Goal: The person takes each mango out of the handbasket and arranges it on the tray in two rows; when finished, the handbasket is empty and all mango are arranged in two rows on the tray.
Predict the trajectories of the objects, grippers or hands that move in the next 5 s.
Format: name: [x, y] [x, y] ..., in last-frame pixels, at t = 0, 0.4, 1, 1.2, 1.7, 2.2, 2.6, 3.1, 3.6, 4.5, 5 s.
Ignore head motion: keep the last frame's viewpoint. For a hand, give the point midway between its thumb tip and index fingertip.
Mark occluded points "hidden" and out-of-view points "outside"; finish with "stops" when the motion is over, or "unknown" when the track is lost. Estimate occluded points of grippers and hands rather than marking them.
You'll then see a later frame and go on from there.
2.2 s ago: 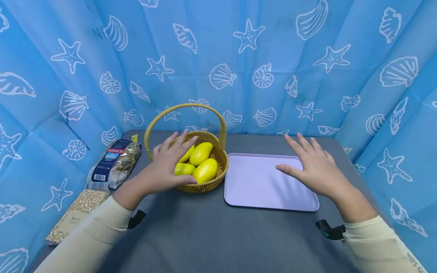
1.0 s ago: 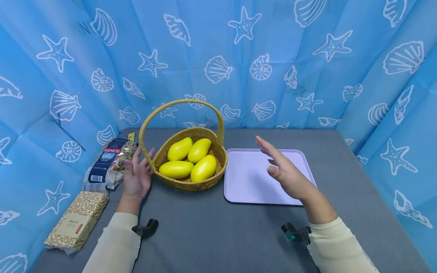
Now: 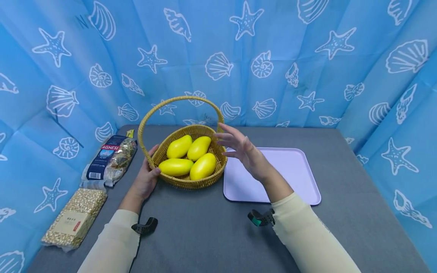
yellow mango: [203, 167] [203, 167] [197, 170] [194, 171] [192, 167] [198, 154] [212, 153] [239, 148] [250, 152] [253, 157] [252, 155]
right hand: [234, 130] [217, 132] [196, 165] [198, 170] [196, 166] [203, 153] [217, 152] [245, 146] [255, 147] [258, 155] [256, 155]

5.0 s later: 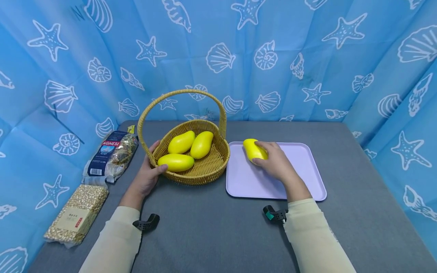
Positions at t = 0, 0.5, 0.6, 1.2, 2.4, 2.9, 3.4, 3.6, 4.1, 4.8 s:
right hand: [259, 150] [260, 148] [260, 148] [260, 147] [256, 130] [230, 142] [205, 145] [197, 144] [185, 145] [180, 162]

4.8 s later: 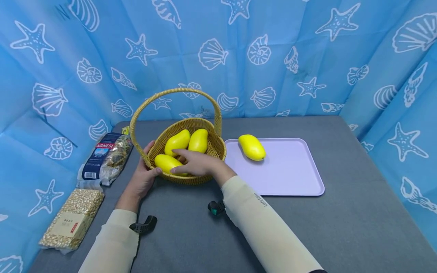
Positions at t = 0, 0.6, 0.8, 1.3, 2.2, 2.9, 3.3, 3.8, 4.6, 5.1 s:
yellow mango: [170, 165] [171, 165] [170, 165] [171, 163] [180, 145] [215, 146] [239, 144] [265, 132] [278, 144] [277, 145]
right hand: [175, 162] [175, 163] [177, 163] [177, 162] [188, 147] [222, 150] [246, 148] [272, 135] [286, 145] [285, 146]

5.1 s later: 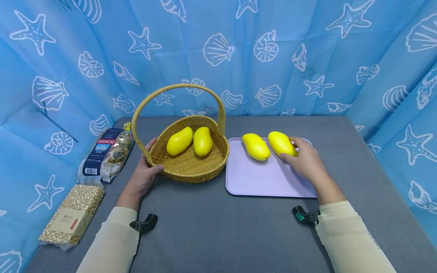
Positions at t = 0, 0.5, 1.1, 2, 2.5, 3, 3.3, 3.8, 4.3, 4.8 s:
yellow mango: [203, 141] [203, 141] [203, 141] [203, 141] [203, 141] [203, 141] [203, 141] [203, 141] [199, 139] [195, 146]
right hand: [290, 147] [290, 146] [292, 143] [283, 131] [263, 138] [225, 156] [212, 148] [197, 136] [193, 139] [196, 146]

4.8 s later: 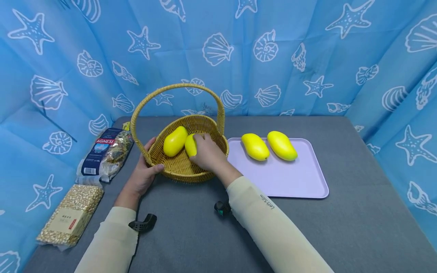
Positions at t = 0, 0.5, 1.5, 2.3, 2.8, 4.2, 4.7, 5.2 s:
yellow mango: [195, 146] [192, 146] [184, 139] [201, 150] [220, 165] [258, 176] stops
right hand: [196, 146] [197, 147] [191, 141] [209, 153] [227, 169] [264, 179] stops

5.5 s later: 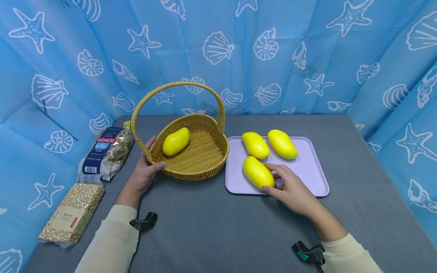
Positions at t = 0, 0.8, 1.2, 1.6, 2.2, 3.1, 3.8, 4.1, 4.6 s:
right hand: [267, 176] [267, 176] [267, 177] [270, 174] [275, 161] [245, 149] [213, 130] [207, 125] [189, 126]

